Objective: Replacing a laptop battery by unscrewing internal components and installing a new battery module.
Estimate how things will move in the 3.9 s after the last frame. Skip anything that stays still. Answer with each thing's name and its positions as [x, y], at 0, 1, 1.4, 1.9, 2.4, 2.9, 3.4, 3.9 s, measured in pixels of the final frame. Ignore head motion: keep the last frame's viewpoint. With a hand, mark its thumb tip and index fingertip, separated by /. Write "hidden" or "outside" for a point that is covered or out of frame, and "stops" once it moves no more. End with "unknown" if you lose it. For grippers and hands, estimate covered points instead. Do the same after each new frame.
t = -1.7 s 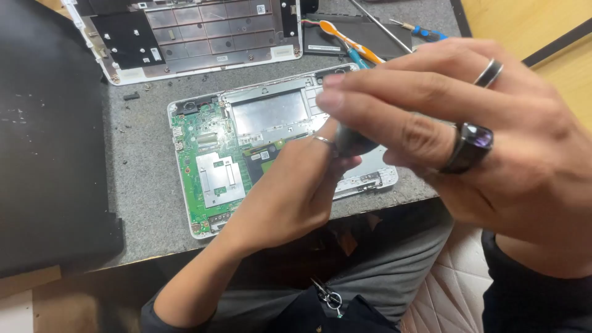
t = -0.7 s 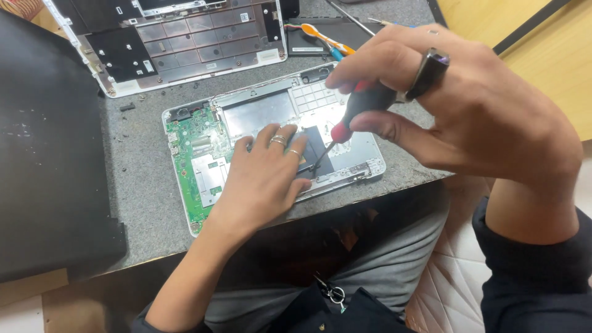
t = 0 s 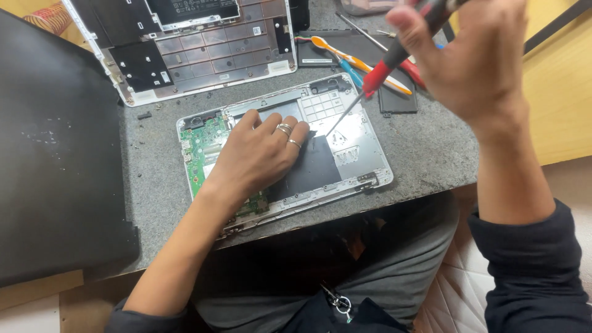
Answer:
red and black screwdriver: [379, 74] [404, 83] [411, 85] [403, 114] [430, 155] stops
black and green touchpad module: [306, 141] [299, 126] [296, 127] [273, 99] [267, 109] [266, 125] [264, 116] [268, 120]
left hand: [300, 132]/[293, 132] [299, 123]/[290, 126] [294, 129]/[293, 127] [271, 104]/[273, 105] [274, 107]/[278, 117] [274, 150]/[258, 116] [258, 140]/[253, 116] [258, 145]/[248, 115]
right hand: [379, 19]/[406, 19] [452, 34]/[455, 47] [461, 40]/[462, 52] [432, 55]/[435, 60] [297, 126]/[290, 101] [297, 139]/[294, 114] [290, 112]/[292, 114] [295, 119]/[299, 121]

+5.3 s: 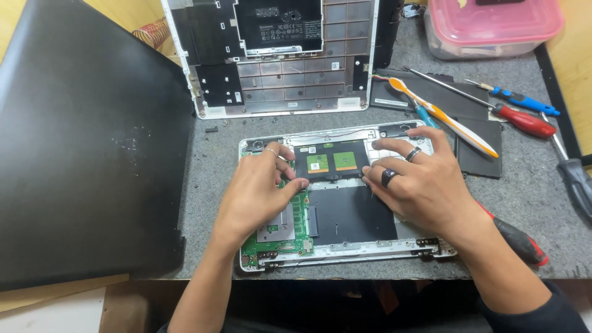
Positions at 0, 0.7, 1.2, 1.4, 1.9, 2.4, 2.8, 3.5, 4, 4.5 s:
left hand: [307, 182]/[294, 159] [303, 180]/[293, 142] [307, 177]/[296, 139] [307, 176]/[296, 139] [307, 175]/[297, 139] [247, 146]/[258, 123] [156, 167]/[164, 158] [185, 138]/[200, 141] [193, 142]/[207, 143] [198, 137]/[215, 139]
right hand: [365, 167]/[377, 177] [363, 172]/[360, 160] [364, 169]/[367, 166] [364, 169]/[367, 165] [375, 170]/[368, 175] [407, 141]/[382, 151] [424, 136]/[394, 143] [463, 124]/[434, 139] [489, 124]/[456, 144] [484, 128]/[448, 149]

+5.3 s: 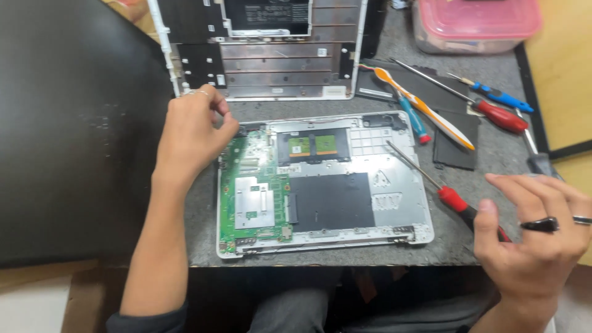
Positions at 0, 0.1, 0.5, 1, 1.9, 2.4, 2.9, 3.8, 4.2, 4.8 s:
red and black screwdriver: [451, 199] [451, 199] [442, 199] [361, 180] [363, 173] [391, 166] [414, 168] [428, 171] [387, 163] [368, 161]
left hand: [227, 117]/[223, 117] [238, 116]/[236, 116] [276, 131]/[267, 121] [271, 135]/[262, 119] [269, 131]/[264, 117] [291, 116]/[295, 115] [296, 110]/[301, 116] [314, 109]/[309, 104] [304, 121]/[300, 117] [305, 122]/[302, 114]
right hand: [489, 193]/[490, 176] [474, 210]/[493, 183] [450, 214]/[459, 202] [390, 197]/[396, 190] [389, 198]/[394, 190] [409, 191]/[419, 183] [412, 192]/[422, 183] [419, 192]/[431, 183] [389, 178]/[396, 171] [383, 173]/[389, 168]

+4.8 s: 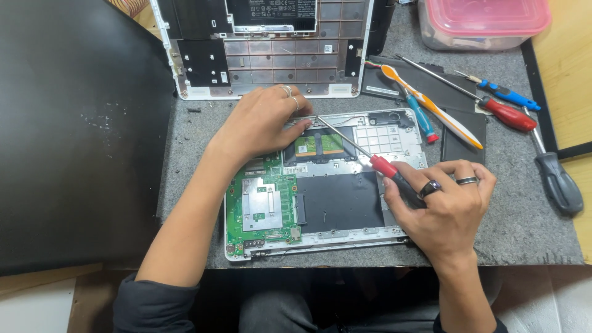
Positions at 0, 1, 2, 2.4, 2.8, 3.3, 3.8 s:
red and black screwdriver: [382, 166] [392, 171] [394, 171] stops
left hand: [309, 122]/[306, 114] [318, 125]/[316, 116] [324, 124]/[324, 113] [321, 114]/[324, 108] [321, 115]/[327, 110] [320, 117]/[327, 113] [318, 112]/[319, 112]
right hand: [389, 175]/[395, 169] [399, 182]/[404, 175] [402, 183]/[405, 174] [404, 186]/[409, 176] stops

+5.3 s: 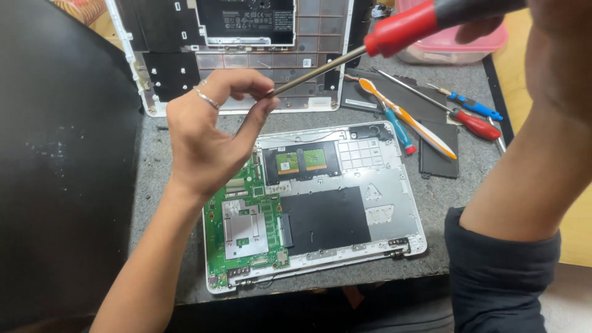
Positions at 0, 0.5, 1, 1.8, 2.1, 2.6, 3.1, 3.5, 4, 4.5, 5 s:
red and black screwdriver: hidden hidden [395, 32] [381, 59] [363, 86] [343, 112] [336, 111] [339, 107] stops
left hand: [276, 97]/[267, 85] [277, 106]/[273, 104] [286, 110]/[274, 108] [294, 119]/[287, 118] [315, 153]/[303, 128] [316, 179]/[316, 175] [314, 177]/[314, 176] [317, 179]/[314, 178] [320, 180]/[314, 180] [316, 177]/[313, 178] [312, 175]/[309, 174]

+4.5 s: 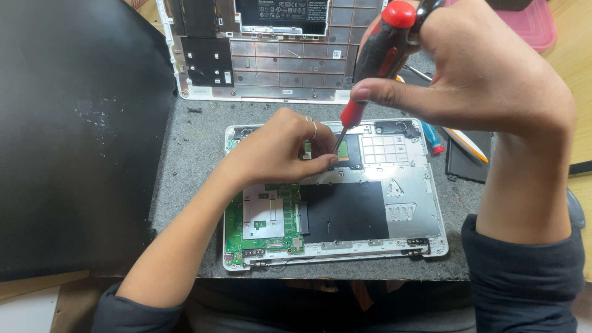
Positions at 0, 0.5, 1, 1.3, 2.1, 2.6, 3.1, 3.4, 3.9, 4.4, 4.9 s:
red and black screwdriver: [366, 83] [363, 83] [358, 90] [361, 91] [372, 97] [367, 106] [365, 93] [360, 116] [359, 100] [350, 105] [344, 101]
left hand: [336, 160]/[332, 161] [332, 158]/[329, 158] [347, 158]/[350, 132] [339, 154]/[352, 147] [351, 150]/[362, 109] [371, 163]/[355, 116] [364, 153]/[355, 113] [336, 151]/[379, 115] [378, 173]/[361, 115] [366, 149]/[346, 92] [332, 149]/[349, 149]
right hand: [353, 94]/[367, 72] [350, 95]/[367, 72] [337, 103]/[369, 86] [381, 85]/[369, 35] [305, 115]/[411, 77] [296, 97]/[398, 94] [319, 109]/[325, 38] [373, 119]/[366, 76] [354, 100]/outside [419, 43]/[341, 49] [350, 97]/[333, 28]

